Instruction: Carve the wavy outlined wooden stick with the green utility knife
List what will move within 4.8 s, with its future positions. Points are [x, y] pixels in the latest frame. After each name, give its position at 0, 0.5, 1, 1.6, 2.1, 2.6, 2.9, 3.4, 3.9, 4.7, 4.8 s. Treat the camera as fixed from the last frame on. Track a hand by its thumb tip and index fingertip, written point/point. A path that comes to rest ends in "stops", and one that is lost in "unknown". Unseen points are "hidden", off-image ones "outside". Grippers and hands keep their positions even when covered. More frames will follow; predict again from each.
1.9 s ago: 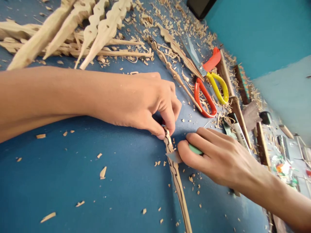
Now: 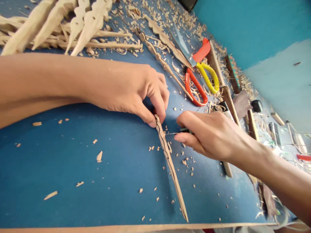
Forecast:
green utility knife: [190, 131] [186, 125] [185, 125] [186, 126] [200, 127] [189, 136] [191, 134] [191, 134] [189, 132] [196, 130] [193, 130]
right hand: [180, 142]/[185, 132] [167, 129]/[180, 127] [164, 129]/[173, 127] [164, 130]/[178, 131] [197, 128]/[197, 136] [172, 150]/[175, 140] [174, 151]/[175, 142] [175, 148]/[177, 141] [171, 147]/[173, 136] [190, 129]/[198, 135] [178, 126]/[192, 132]

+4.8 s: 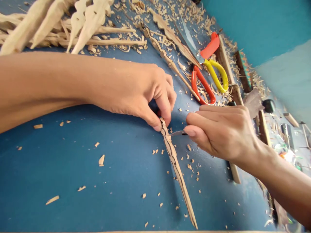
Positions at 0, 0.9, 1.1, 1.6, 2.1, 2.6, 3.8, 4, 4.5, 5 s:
green utility knife: [199, 133] [194, 130] [193, 131] [191, 129] [203, 135] [194, 138] [203, 136] [198, 133] [195, 133] [196, 139]
right hand: [184, 129]/[198, 135] [176, 126]/[189, 132] [175, 127]/[193, 135] [171, 126]/[188, 138] [186, 156]/[181, 141] [176, 156]/[179, 145] [189, 134]/[195, 139] [177, 133]/[191, 136] [176, 135]/[183, 133] [176, 142]/[188, 140]

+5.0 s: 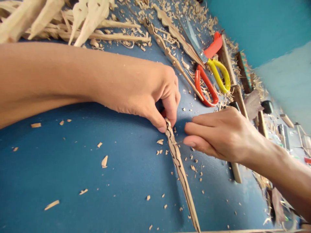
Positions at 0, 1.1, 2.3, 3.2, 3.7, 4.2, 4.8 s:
green utility knife: [201, 139] [196, 129] [197, 134] [199, 134] [198, 133] [198, 136] [202, 143]
right hand: [181, 142]/[191, 140] [178, 131]/[191, 136] [172, 128]/[186, 141] [173, 132]/[189, 135] [174, 133]/[192, 134] [174, 134]/[195, 143] [185, 160]/[182, 143]

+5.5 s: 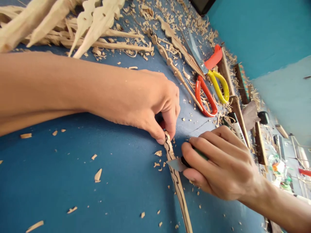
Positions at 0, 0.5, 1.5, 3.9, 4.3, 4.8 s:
wooden stick with black wavy outline: [178, 185] [178, 184] [181, 192] [180, 195] stops
green utility knife: [201, 154] [199, 153] [208, 162] [197, 148] [206, 146] [201, 155]
left hand: [164, 141]/[167, 143] [165, 140]/[167, 144] [166, 140]/[170, 145] [171, 136]/[173, 131] [166, 144]/[169, 147] [176, 137]/[169, 144]
right hand: [181, 171]/[182, 153] [180, 170]/[183, 157] [205, 179]/[191, 153] [171, 146]/[186, 152] [191, 134]/[212, 151] [180, 175]/[181, 155]

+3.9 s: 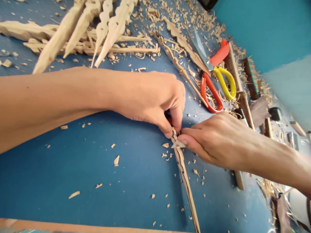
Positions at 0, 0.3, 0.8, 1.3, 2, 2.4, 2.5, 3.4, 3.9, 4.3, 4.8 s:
wooden stick with black wavy outline: [185, 179] [186, 181] [185, 179] [184, 176] [211, 172] hidden hidden hidden hidden hidden [272, 220]
green utility knife: [202, 142] [210, 139] [205, 148] [201, 147] [222, 152] hidden hidden [297, 212] [274, 196] [269, 186] [306, 211]
left hand: [177, 130]/[179, 126] [172, 138]/[175, 140] [181, 131]/[175, 137] [176, 137]/[177, 134] [208, 132]/[205, 133] unknown
right hand: [177, 139]/[191, 146] [195, 128]/[216, 144] [185, 164]/[186, 148] [180, 160]/[185, 149] [218, 168]/[200, 149] unknown

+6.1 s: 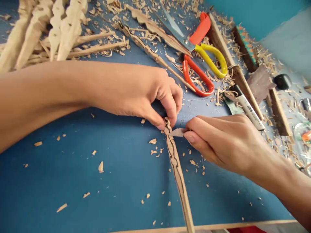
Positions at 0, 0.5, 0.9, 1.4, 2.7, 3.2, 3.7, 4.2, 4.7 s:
wooden stick with black wavy outline: [178, 173] [173, 172] [169, 171] [168, 174] [174, 171] [177, 174] [179, 177] stops
green utility knife: [200, 136] [198, 134] [198, 136] [194, 136] [201, 142] [198, 140] [212, 134] [200, 136] [199, 134]
left hand: [162, 124]/[168, 126] [164, 128]/[169, 130] [163, 129]/[170, 134] [167, 129]/[171, 132] [166, 128]/[169, 135] [168, 127]/[169, 135] [167, 129]/[169, 132] [167, 131]/[169, 135] [168, 128]/[172, 134]
right hand: [185, 134]/[197, 141] [181, 134]/[194, 139] [178, 134]/[192, 144] [176, 136]/[199, 150] [183, 149]/[183, 146] [180, 147]/[179, 140] [200, 142]/[202, 142] [185, 139]/[199, 144] [181, 138]/[190, 141]

